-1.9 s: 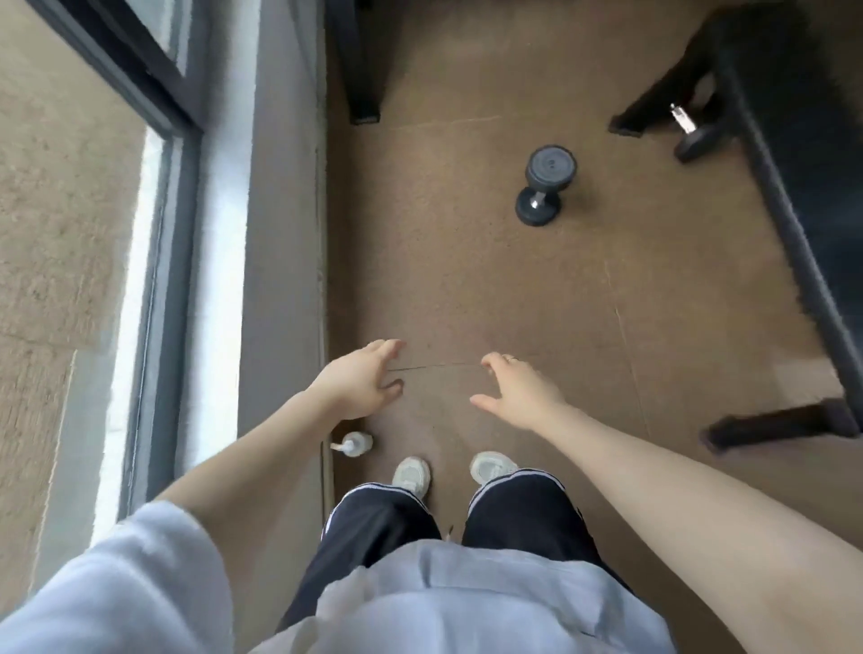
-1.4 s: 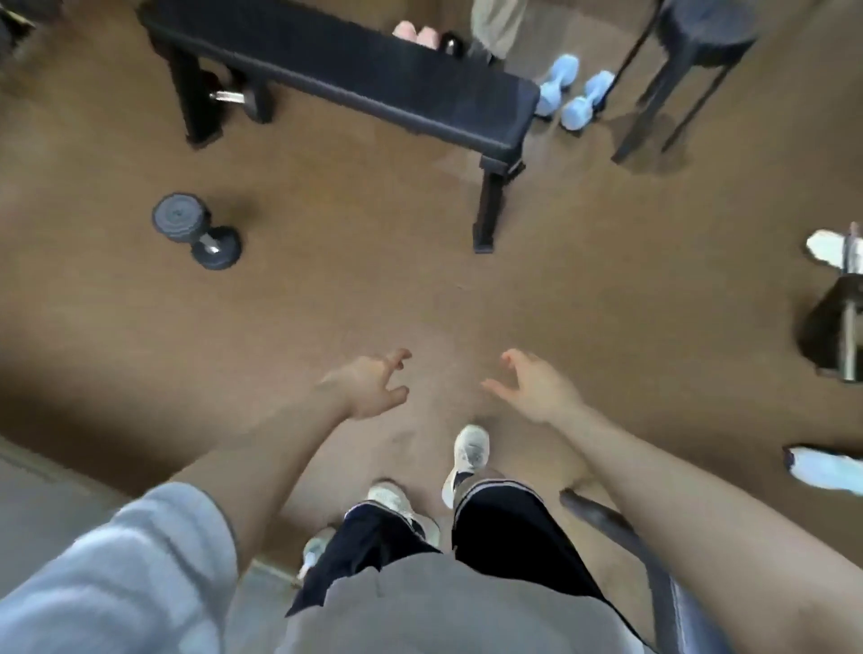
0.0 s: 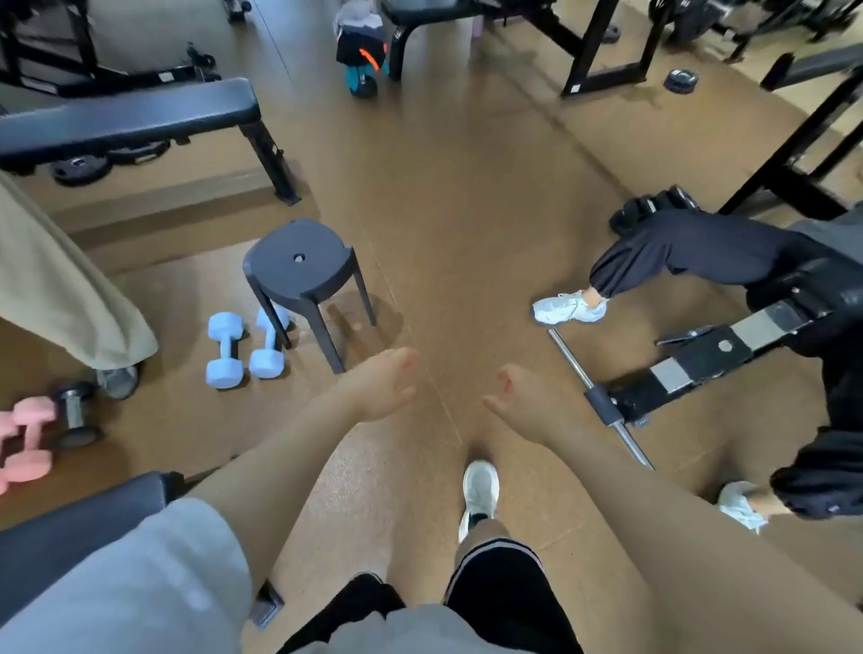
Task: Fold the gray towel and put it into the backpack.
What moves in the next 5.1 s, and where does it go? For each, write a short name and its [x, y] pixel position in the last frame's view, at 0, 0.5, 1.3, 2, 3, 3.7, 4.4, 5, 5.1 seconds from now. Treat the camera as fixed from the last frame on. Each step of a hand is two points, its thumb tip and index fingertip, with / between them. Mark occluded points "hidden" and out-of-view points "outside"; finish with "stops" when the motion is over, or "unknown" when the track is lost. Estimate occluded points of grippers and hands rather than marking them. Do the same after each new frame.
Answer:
left hand: [417, 381]/[417, 349] [458, 170]/[451, 154] [380, 17]/[374, 13] outside outside outside outside outside outside
right hand: [484, 395]/[500, 377] [512, 183]/[520, 181] [416, 21]/[423, 26] outside outside outside outside [359, 7]/[364, 5] [361, 3]/outside

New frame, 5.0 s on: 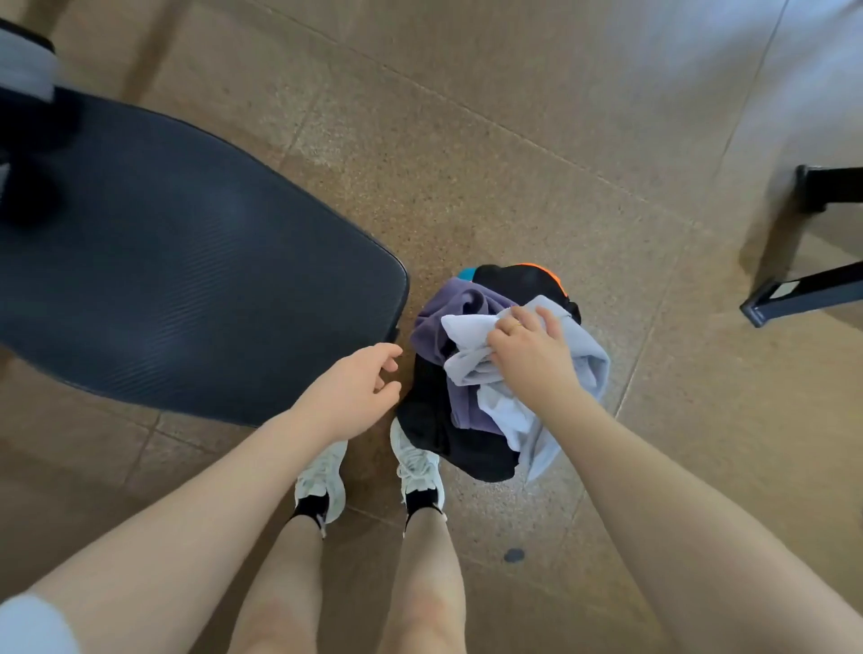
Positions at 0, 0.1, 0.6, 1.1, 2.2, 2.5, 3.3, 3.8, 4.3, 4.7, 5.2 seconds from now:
gray towel: [573, 353] [577, 355] [458, 591] outside [158, 236] [164, 214] [162, 260] [230, 272] [150, 269] [131, 272] [116, 254]
left hand: [400, 376]/[405, 339] [406, 375]/[414, 338] [550, 605]/[539, 505] outside [78, 106]/[93, 96] [170, 263]/[200, 258] [218, 379]/[218, 334] [269, 381]/[260, 341] [79, 323]/[74, 298] outside outside
right hand: [517, 382]/[508, 366] [517, 377]/[511, 361] [531, 521]/[549, 542] outside [265, 152]/[272, 149] [278, 284]/[283, 287] [308, 363]/[300, 375] [452, 315]/[440, 303] [164, 223]/[173, 205] [75, 126]/[90, 114] [104, 115]/[112, 116]

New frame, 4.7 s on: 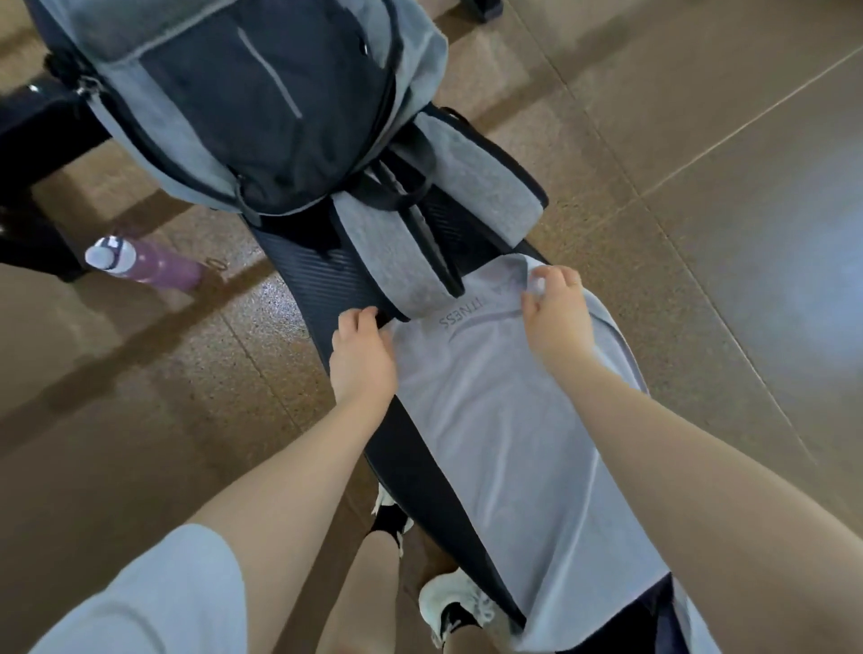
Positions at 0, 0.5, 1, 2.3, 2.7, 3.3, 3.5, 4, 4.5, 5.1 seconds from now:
gray towel: [519, 452] [536, 450] [499, 450] [487, 467] [502, 436] [502, 515] [507, 592] outside [560, 509] [557, 447]
left hand: [380, 329]/[368, 304] [385, 362]/[384, 351] [257, 255]/[277, 256] [409, 590]/[407, 598] [502, 451]/[520, 434] [559, 449]/[557, 425] [513, 498]/[510, 477] [475, 549]/[498, 533] [557, 325]/[577, 336] [499, 441]/[533, 399]
right hand: [530, 288]/[535, 272] [579, 312]/[567, 300] [656, 158]/[625, 163] [618, 542]/[623, 553] [598, 520]/[618, 502] [613, 578]/[614, 579] outside outside [711, 530]/[708, 523] [526, 472]/[563, 442]

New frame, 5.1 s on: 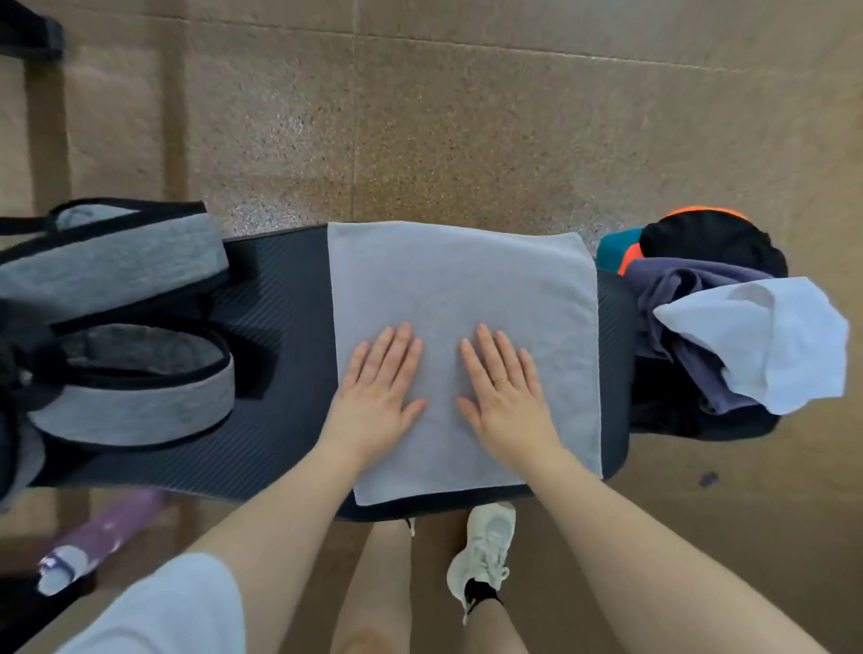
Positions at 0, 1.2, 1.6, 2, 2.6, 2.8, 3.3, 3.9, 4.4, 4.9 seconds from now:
gray towel: [461, 353] [473, 412] [457, 415] [473, 560] [472, 444] [473, 424] [470, 403] [475, 393] [458, 398] [411, 413]
left hand: [420, 398]/[411, 337] [343, 488]/[340, 485] [329, 491]/[331, 496] [330, 598]/[335, 591] [336, 380]/[345, 383] [332, 362]/[345, 366] [361, 359]/[344, 328] [454, 414]/[397, 336] [506, 418]/[516, 347] [427, 389]/[428, 369]
right hand: [462, 396]/[467, 340] [569, 467]/[565, 472] [566, 471]/[576, 463] [625, 572]/[638, 570] [570, 384]/[568, 365] [569, 363]/[579, 377] [542, 338]/[563, 301] [552, 378]/[570, 325] [553, 382]/[560, 371] [444, 446]/[434, 392]

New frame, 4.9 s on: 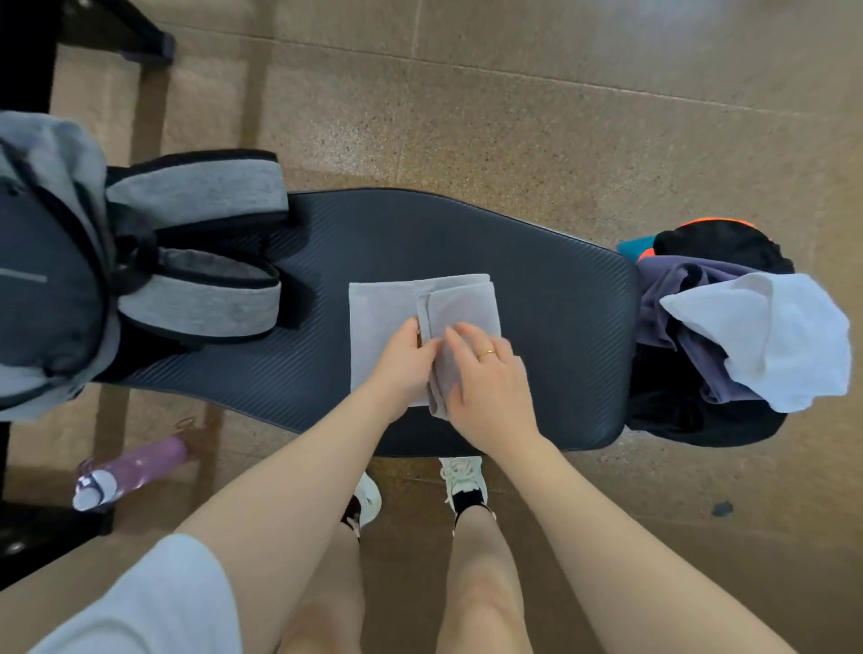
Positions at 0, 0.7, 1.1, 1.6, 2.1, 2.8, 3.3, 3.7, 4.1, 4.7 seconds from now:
gray towel: [425, 330] [429, 339] [413, 313] [420, 345] [420, 343] [388, 377] stops
gray and black backpack: [61, 263] [61, 263] [61, 263] [61, 263] [61, 263] [61, 263] [61, 263] [63, 269] [41, 266] [38, 267]
left hand: [441, 328]/[444, 315] [368, 355]/[363, 349] [406, 356]/[401, 318] [414, 448]/[419, 393] [408, 438]/[391, 369] [309, 372]/[306, 355] outside [70, 333]/[56, 309] outside outside
right hand: [450, 376]/[447, 330] [437, 390]/[446, 312] [388, 384]/[397, 322] [470, 385]/[421, 333] [438, 342]/[424, 331] [363, 322]/[364, 317] [22, 235]/[50, 211] [48, 209]/[56, 206] outside outside

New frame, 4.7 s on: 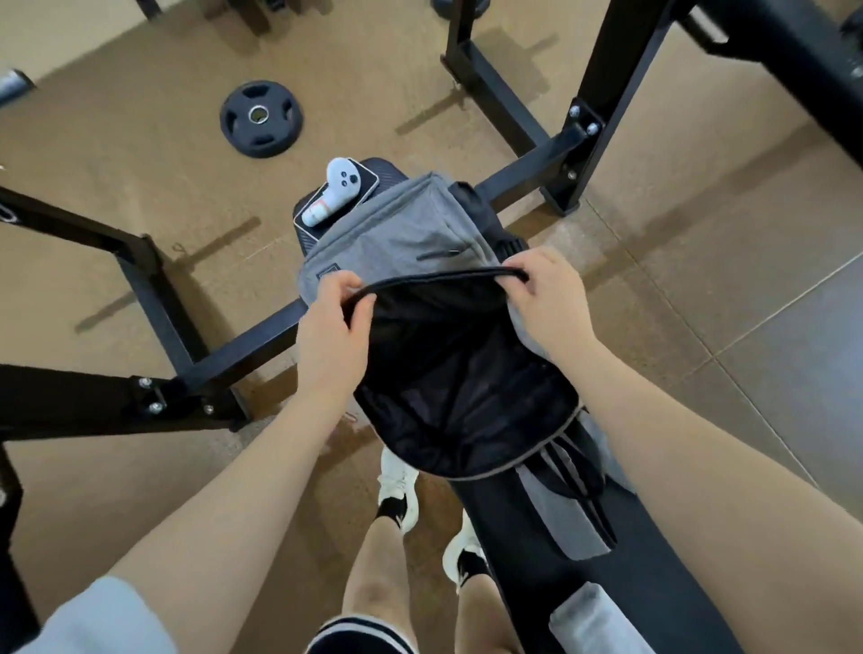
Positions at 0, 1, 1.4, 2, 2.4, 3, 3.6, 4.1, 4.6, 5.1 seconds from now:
gray towel: [596, 626] [596, 626] [596, 626] [586, 642] [603, 577] [501, 363] [463, 329] [468, 316] [464, 286] hidden
gray and black backpack: [438, 324] [449, 337] [420, 305] [421, 302] [421, 302] [442, 318] [447, 306] [445, 323] [449, 317] [423, 311]
left hand: [364, 292]/[358, 280] [426, 324]/[432, 252] [506, 412]/[531, 364] [582, 531]/[598, 499] [519, 456]/[526, 419] [443, 322]/[442, 273] [427, 246]/[431, 241] [424, 261]/[430, 258] [429, 265]/[435, 261] [562, 398]/[576, 380]
right hand: [498, 276]/[498, 272] [438, 302]/[450, 276] [581, 450]/[583, 464] [583, 620]/[592, 591] [589, 560]/[610, 534] [504, 334]/[517, 333] [459, 296]/[471, 300] [463, 342]/[481, 349] [467, 297]/[480, 280] [617, 460]/[608, 446]

